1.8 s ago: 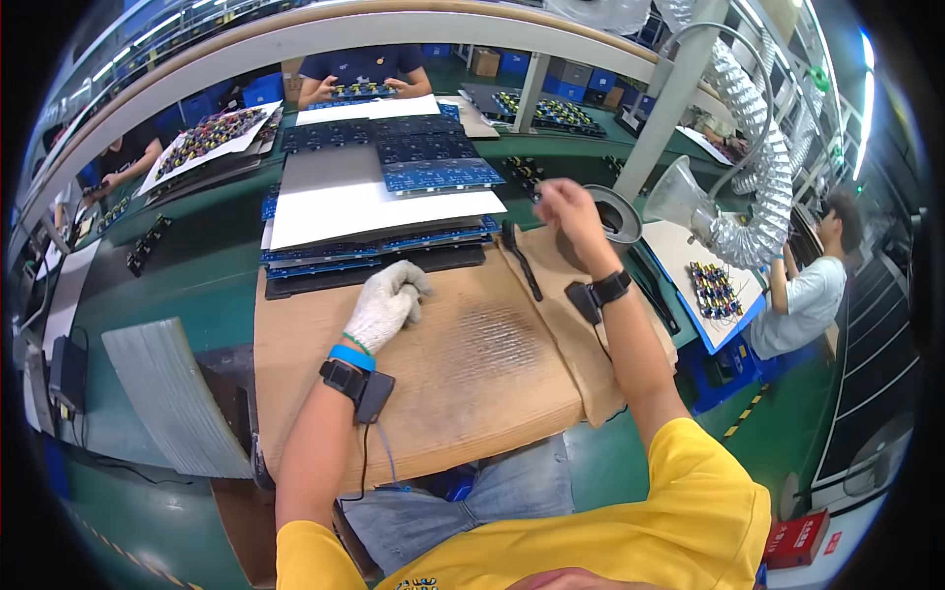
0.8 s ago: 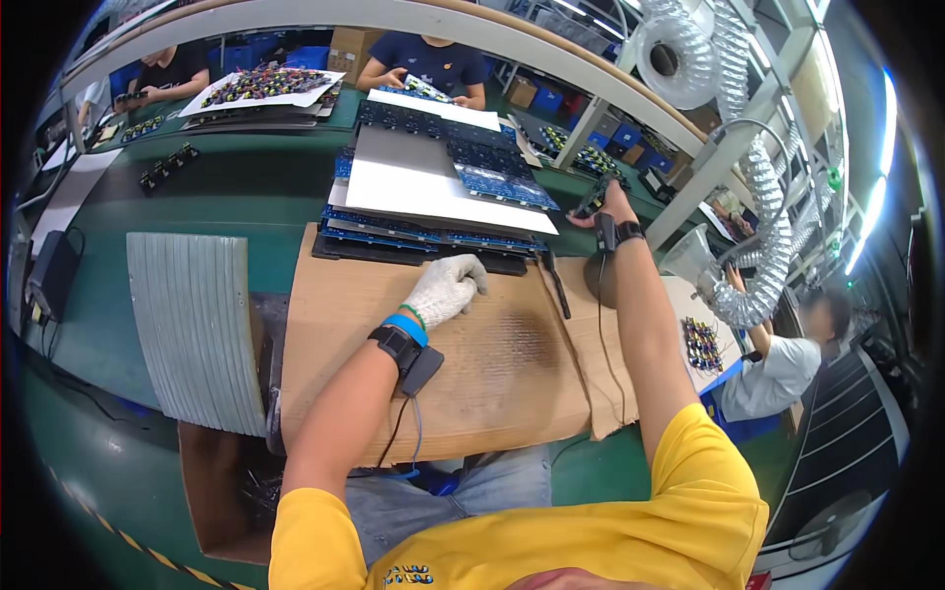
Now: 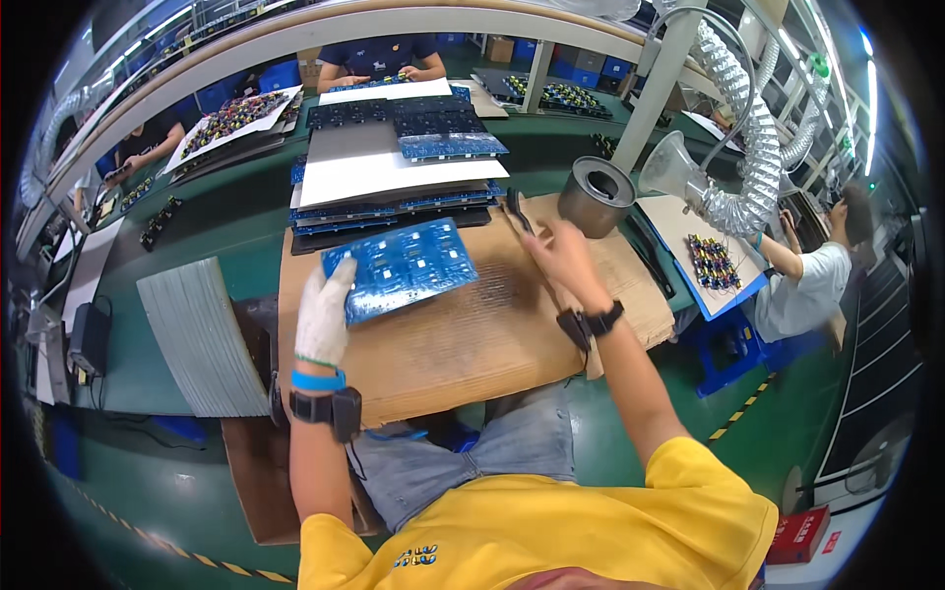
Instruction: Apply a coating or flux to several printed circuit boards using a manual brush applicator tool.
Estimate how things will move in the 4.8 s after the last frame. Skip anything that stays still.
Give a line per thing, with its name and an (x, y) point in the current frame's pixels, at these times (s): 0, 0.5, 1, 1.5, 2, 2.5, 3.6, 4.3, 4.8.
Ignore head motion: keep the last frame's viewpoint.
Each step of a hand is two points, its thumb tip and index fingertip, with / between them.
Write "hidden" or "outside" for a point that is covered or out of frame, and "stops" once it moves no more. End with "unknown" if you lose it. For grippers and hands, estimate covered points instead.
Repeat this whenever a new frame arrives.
blue circuit board: (402, 270) (414, 309) (430, 314) stops
black hand brush: (523, 220) (572, 214) (616, 188) (612, 185) (630, 170) (629, 190) (413, 323) (463, 285) (481, 278)
left hand: (355, 262)/(366, 256) (376, 306)/(360, 296) (401, 339)/(361, 302) (410, 351)/(383, 311) (408, 351)/(384, 312) (400, 381)/(372, 310) (409, 378)/(360, 297) (404, 379)/(352, 299) (404, 383)/(364, 301)
right hand: (517, 242)/(531, 233) (580, 234)/(588, 226) (632, 197)/(632, 189) (621, 189)/(617, 187) (644, 176)/(641, 171) (642, 209)/(643, 196) (447, 340)/(434, 330) (471, 307)/(458, 296) (508, 288)/(500, 276)

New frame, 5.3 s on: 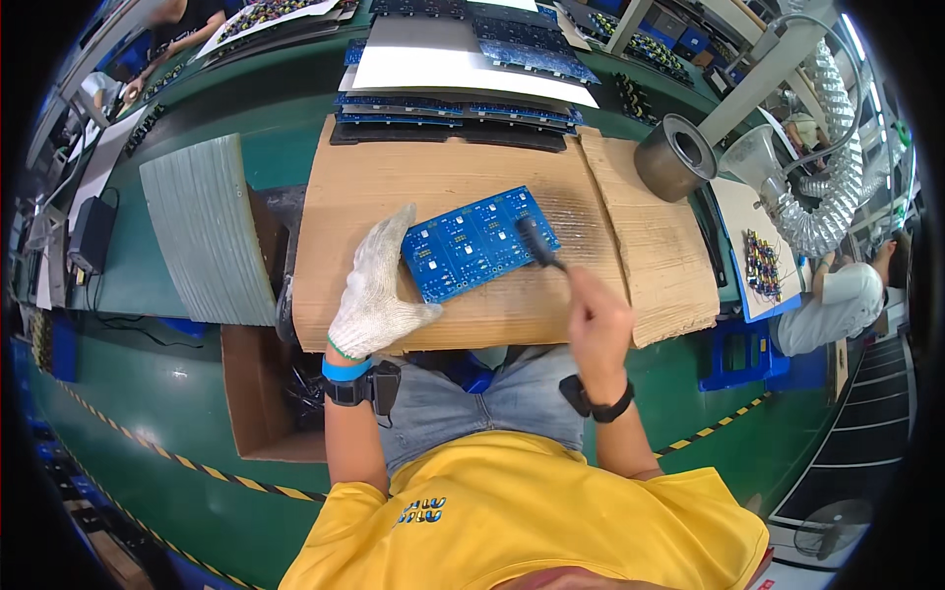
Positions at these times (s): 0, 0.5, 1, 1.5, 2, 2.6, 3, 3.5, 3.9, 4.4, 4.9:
blue circuit board: (478, 243) (479, 245) (480, 246) (482, 245) (477, 243) (494, 231) (474, 5) (411, 29) stops
black hand brush: (548, 257) (546, 281) (551, 278) (532, 272) (526, 257) (631, 232) (622, 236) (634, 227) (639, 223) stops
left hand: (432, 310)/(408, 213) (431, 313)/(413, 216) (430, 314)/(414, 219) (433, 314)/(421, 221) (428, 313)/(416, 225) (476, 272)/(469, 201) (418, 38)/outside (383, 51)/(400, 22) (428, 54)/(438, 22) (466, 107)/(466, 75) (476, 108)/(480, 90)
right hand: (576, 291)/(568, 266) (566, 319)/(557, 300) (576, 312)/(571, 294) (568, 308)/(558, 288) (558, 289)/(555, 270) (649, 255)/(651, 239) (639, 263)/(642, 244) (644, 268)/(643, 242) (645, 266)/(650, 237) (513, 48)/(520, 36) (496, 31)/(507, 30)

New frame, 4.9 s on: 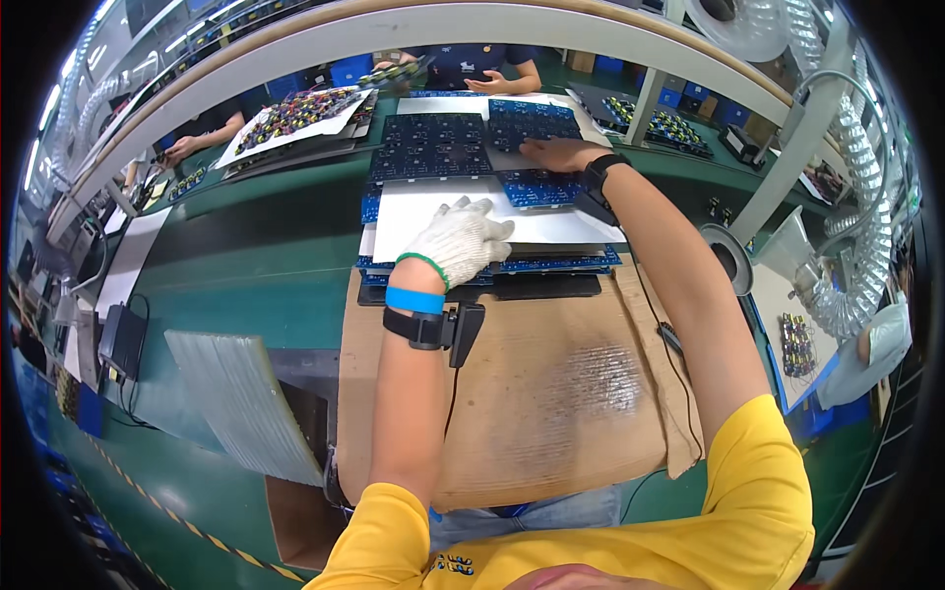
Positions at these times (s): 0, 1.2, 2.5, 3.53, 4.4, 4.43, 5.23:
blue circuit board: (430, 164) (428, 136) stops
blue circuit board: hidden hidden hidden (593, 171) (533, 385) (532, 386) (502, 411)
blue circuit board: (543, 189) (543, 189) (533, 126) (544, 143) stops
left hand: (506, 259)/(508, 231) (472, 251)/(493, 226) (469, 255)/(489, 229) (457, 255)/(481, 225) (524, 304)/(548, 254) (527, 310)/(551, 258) (466, 470)/(448, 396)
right hand: (516, 149)/(527, 142) (413, 154)/(431, 140) (504, 157)/(527, 132) (605, 203)/(610, 200) (589, 390)/(599, 381) (591, 394)/(601, 386) (587, 386)/(577, 369)

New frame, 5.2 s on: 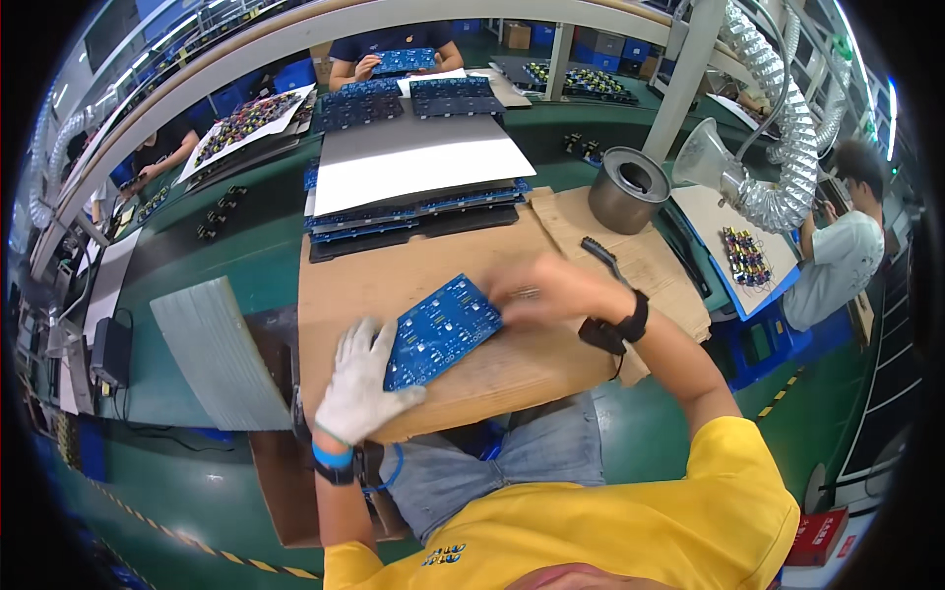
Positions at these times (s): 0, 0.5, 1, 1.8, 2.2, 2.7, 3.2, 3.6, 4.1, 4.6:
black hand brush: (610, 263) (610, 263) (610, 263) (610, 263) (610, 263) (619, 267) (628, 272) (658, 179) (663, 155) (652, 191)
blue circuit board: (585, 149) (586, 155) (587, 158) (584, 147) (592, 119) (559, 219) (550, 235) stops
left hand: (418, 399)/(390, 328) (430, 402)/(391, 340) (436, 414)/(399, 340) (437, 410)/(398, 342) (429, 404)/(394, 340) (425, 393)/(391, 337) (427, 383)/(393, 329) (431, 386)/(395, 328) (423, 392)/(390, 326) (425, 395)/(387, 329)
right hand: (512, 301)/(501, 286) (570, 151)/(571, 144) (595, 175)/(598, 161) (578, 150)/(591, 146) (577, 79)/(585, 106) (536, 199)/(570, 212) (634, 278)/(645, 276) (669, 171)/(674, 169) (669, 141)/(673, 138) (663, 190)/(667, 187)

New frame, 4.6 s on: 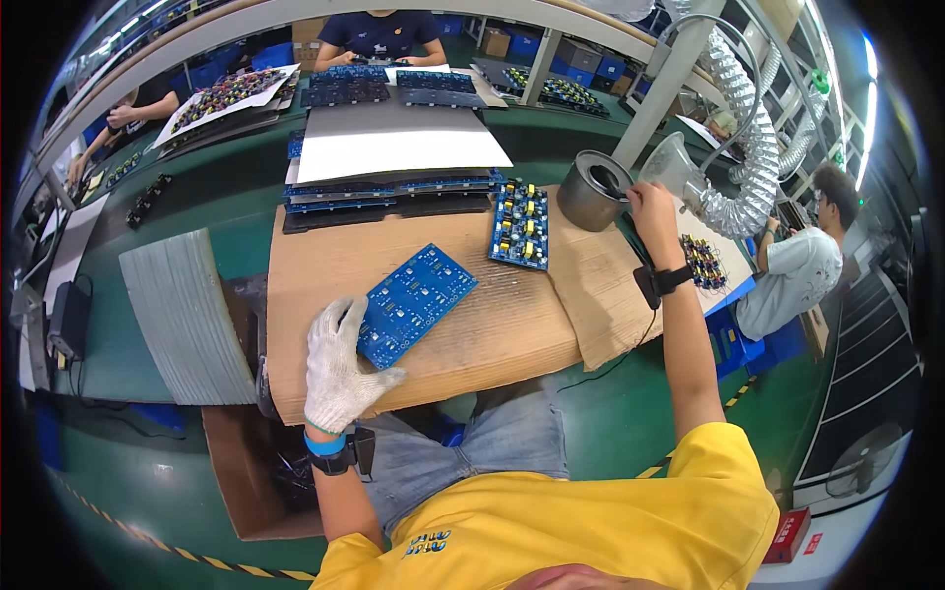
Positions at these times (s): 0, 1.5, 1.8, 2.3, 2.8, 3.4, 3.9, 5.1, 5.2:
black hand brush: (620, 190) (421, 287) (436, 333) (459, 307) (443, 348) (431, 359) (439, 348) (439, 339) (426, 342)
left hand: (393, 372)/(360, 301) (390, 379)/(337, 295) (389, 382)/(349, 300) (391, 383)/(350, 302) (387, 388)/(359, 307) (390, 383)/(363, 307) stops
right hand: (629, 193)/(633, 191) (451, 310)/(429, 292) (479, 367)/(454, 346) (491, 346)/(463, 317) (488, 378)/(459, 351) (478, 388)/(447, 364) (492, 378)/(460, 355) (497, 372)/(465, 346) (482, 373)/(448, 351)

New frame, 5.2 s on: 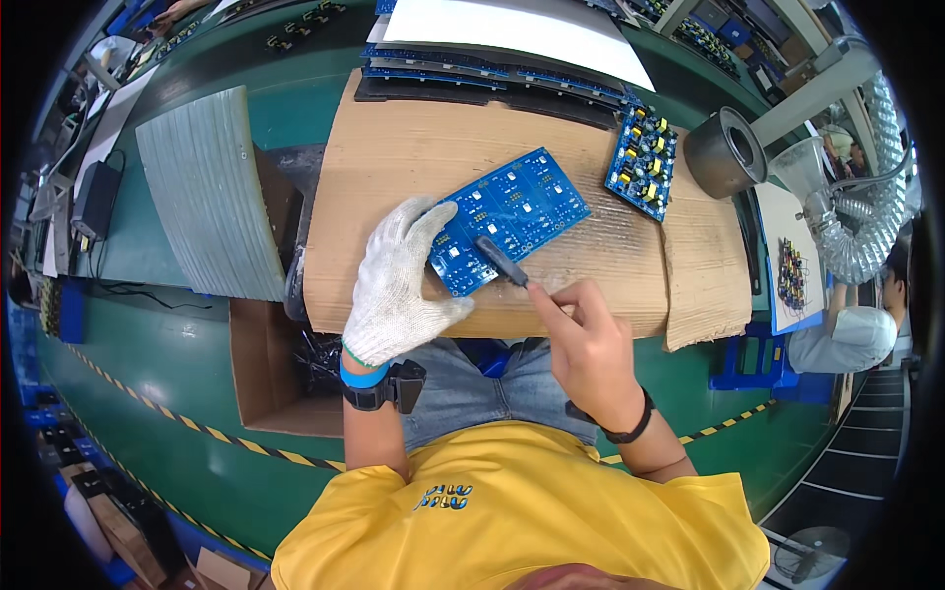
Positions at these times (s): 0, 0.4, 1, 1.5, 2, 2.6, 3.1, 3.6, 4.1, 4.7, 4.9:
black hand brush: (518, 276) (509, 270) (520, 287) (518, 278) (465, 311) (515, 262) (604, 210) (532, 212) (658, 213) (658, 228) (671, 226)
blue circuit board: (503, 221) (506, 224) (504, 223) (497, 217) (501, 222) (514, 183) (510, 212) (510, 216) (531, 204) (587, 89) (593, 73)
left hand: (454, 297)/(449, 211) (454, 301)/(453, 211) (458, 298)/(453, 214) (450, 296)/(452, 214) (445, 301)/(439, 207) (500, 278)/(473, 180) (473, 289)/(454, 192) (473, 293)/(444, 185) (470, 259)/(467, 151) (467, 159)/outside (470, 136)/outside
right hand: (564, 322)/(535, 287) (558, 323)/(526, 283) (559, 343)/(534, 304) (569, 319)/(549, 283) (527, 342)/(503, 316) (556, 303)/(536, 270) (613, 261)/(596, 224) (579, 249)/(569, 217) (656, 237)/(660, 217) (663, 257)/(671, 235) (678, 266)/(687, 247)

